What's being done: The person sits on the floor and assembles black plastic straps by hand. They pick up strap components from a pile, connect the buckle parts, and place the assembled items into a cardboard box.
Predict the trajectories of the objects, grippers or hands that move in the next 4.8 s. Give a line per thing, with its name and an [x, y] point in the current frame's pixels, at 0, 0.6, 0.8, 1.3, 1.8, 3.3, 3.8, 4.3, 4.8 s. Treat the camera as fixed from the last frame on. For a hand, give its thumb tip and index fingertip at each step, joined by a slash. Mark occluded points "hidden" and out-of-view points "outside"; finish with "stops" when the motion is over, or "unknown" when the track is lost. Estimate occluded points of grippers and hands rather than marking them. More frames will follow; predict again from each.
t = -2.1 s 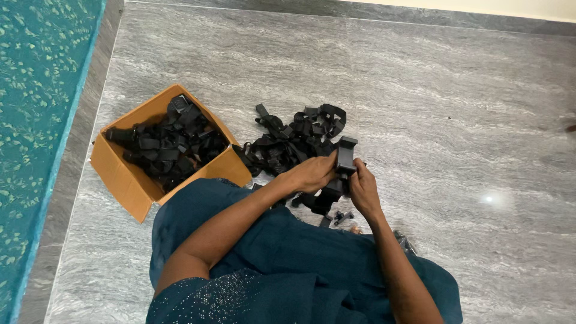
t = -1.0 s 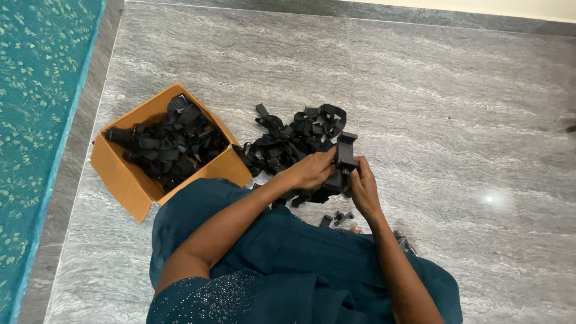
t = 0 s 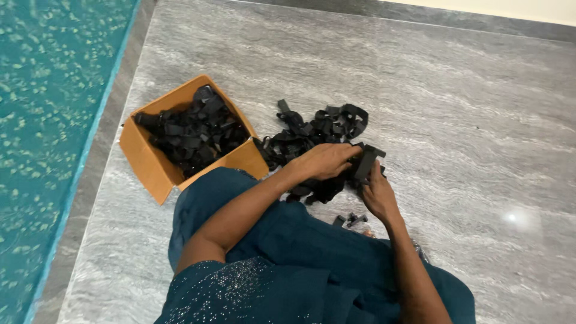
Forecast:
black head strap with phone clamp: [361, 168] [374, 172] [375, 173] [369, 173] [361, 190] stops
black head strap with phone clamp: hidden hidden hidden hidden hidden [356, 156] [331, 174] stops
left hand: [351, 166]/[359, 150] [200, 103]/[196, 93] [185, 114]/[175, 103] [253, 115]/[252, 107] [314, 153]/[325, 136] [345, 155]/[356, 139] [344, 153]/[346, 155] [331, 141]/[333, 152] [340, 151]/[338, 149]
right hand: [362, 177]/[371, 154] [355, 194]/[359, 185] [354, 195]/[357, 184] [353, 196]/[357, 183] [371, 195]/[376, 187] [357, 169]/[372, 147] [344, 170]/[331, 168] [339, 182]/[340, 167] [343, 180]/[345, 177]

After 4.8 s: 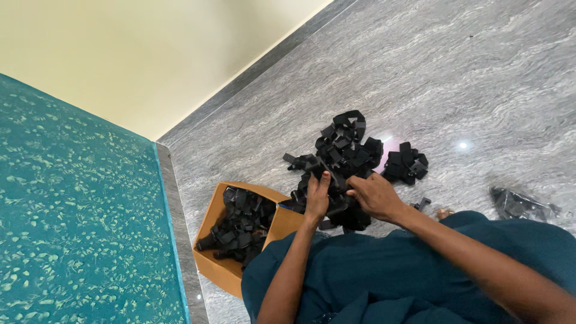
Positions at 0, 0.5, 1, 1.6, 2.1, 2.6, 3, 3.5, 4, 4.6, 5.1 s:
black head strap with phone clamp: [336, 195] [338, 200] [353, 204] [358, 204] [349, 194] [348, 196] [348, 194] [346, 194] [346, 203] stops
left hand: [325, 172]/[329, 167] [331, 175]/[332, 167] [361, 198]/[353, 186] [364, 204]/[350, 192] [345, 194]/[339, 184] [340, 196]/[333, 188] [329, 189]/[332, 178] [330, 192]/[336, 176] [346, 196]/[345, 189] stops
right hand: [347, 193]/[350, 187] [340, 206]/[350, 212] [352, 188]/[356, 178] [358, 198]/[352, 174] [353, 182]/[349, 175] [353, 186]/[357, 181] [352, 177]/[362, 184] [349, 183]/[360, 182] [357, 182]/[347, 177] [360, 166]/[357, 156] [352, 182]/[351, 176]

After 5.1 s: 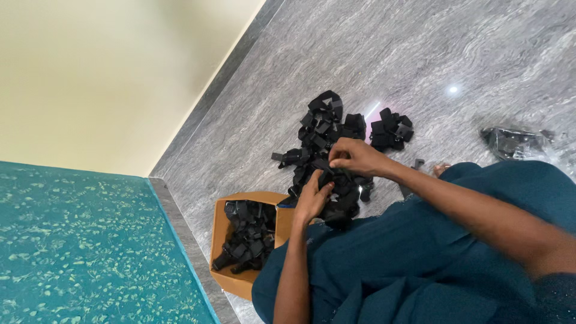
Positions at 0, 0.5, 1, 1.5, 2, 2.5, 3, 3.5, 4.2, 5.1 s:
right hand: [331, 166]/[329, 160] [333, 157]/[323, 151] [336, 154]/[329, 143] [333, 169]/[328, 163] [332, 168]/[328, 164] [339, 163]/[328, 160] [332, 159]/[327, 151] [328, 162]/[331, 157] [332, 162]/[327, 154] [331, 168]/[334, 164]

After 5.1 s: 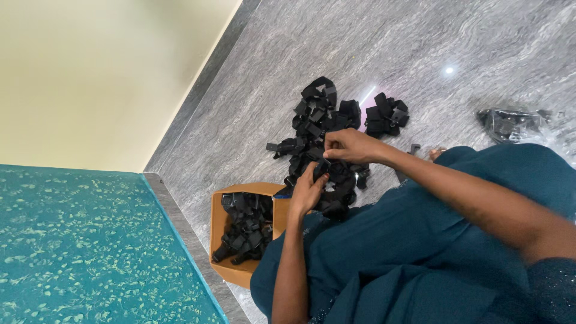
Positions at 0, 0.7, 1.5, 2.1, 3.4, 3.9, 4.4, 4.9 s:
black head strap with phone clamp: [329, 175] [329, 175] [330, 175] [329, 174] [324, 167] [320, 165] stops
left hand: [327, 175]/[322, 171] [327, 175]/[321, 166] [327, 175]/[322, 169] [327, 174]/[322, 166] [312, 170]/[307, 157] [299, 172]/[300, 155] [298, 167]/[299, 154] [298, 166]/[299, 154]

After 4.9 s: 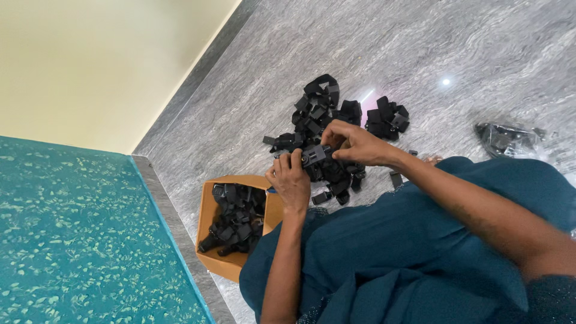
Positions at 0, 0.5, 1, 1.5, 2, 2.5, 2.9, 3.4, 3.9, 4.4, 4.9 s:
black head strap with phone clamp: [319, 162] [317, 162] [317, 160] [317, 161] [317, 160] [317, 160] [317, 160] [316, 160] [316, 159] [318, 159] [323, 176]
left hand: [296, 163]/[299, 150] [297, 163]/[298, 150] [294, 162]/[297, 149] [296, 160]/[297, 149] [294, 160]/[297, 149] [295, 159]/[297, 148] [297, 159]/[298, 148] [294, 159]/[295, 148] [296, 159]/[297, 148] [303, 167]/[303, 150] [327, 173]/[322, 159]
right hand: [333, 157]/[326, 147] [335, 155]/[328, 148] [332, 155]/[328, 143] [329, 151]/[326, 141] [329, 146]/[327, 139] [329, 146]/[324, 136] [331, 151]/[327, 141] [331, 152]/[329, 141] [330, 150]/[329, 140] [329, 138]/[332, 137] [327, 145]/[327, 143]

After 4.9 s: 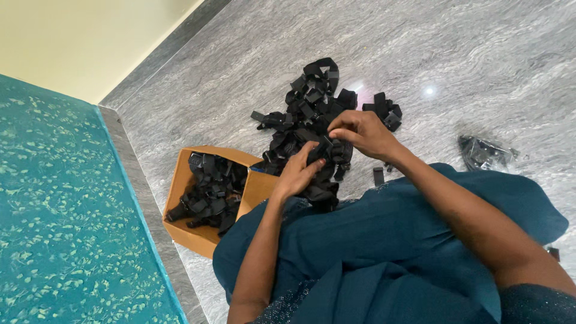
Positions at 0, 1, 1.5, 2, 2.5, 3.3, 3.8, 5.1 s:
black head strap with phone clamp: [320, 164] [318, 162] [328, 160] [345, 156] [336, 153] [343, 157] [341, 157] [335, 160]
left hand: [323, 161]/[320, 147] [312, 145]/[328, 123] [316, 154]/[329, 119] [329, 143]/[344, 116] [320, 141]/[331, 111] [334, 148]/[340, 119] [332, 147]/[339, 117] [324, 147]/[334, 120]
right hand: [331, 133]/[330, 131] [329, 112]/[325, 115] [339, 123]/[332, 115] [357, 113]/[346, 106] [383, 85]/[357, 92] [355, 116]/[355, 115] [354, 122]/[351, 115] [348, 125]/[344, 113]

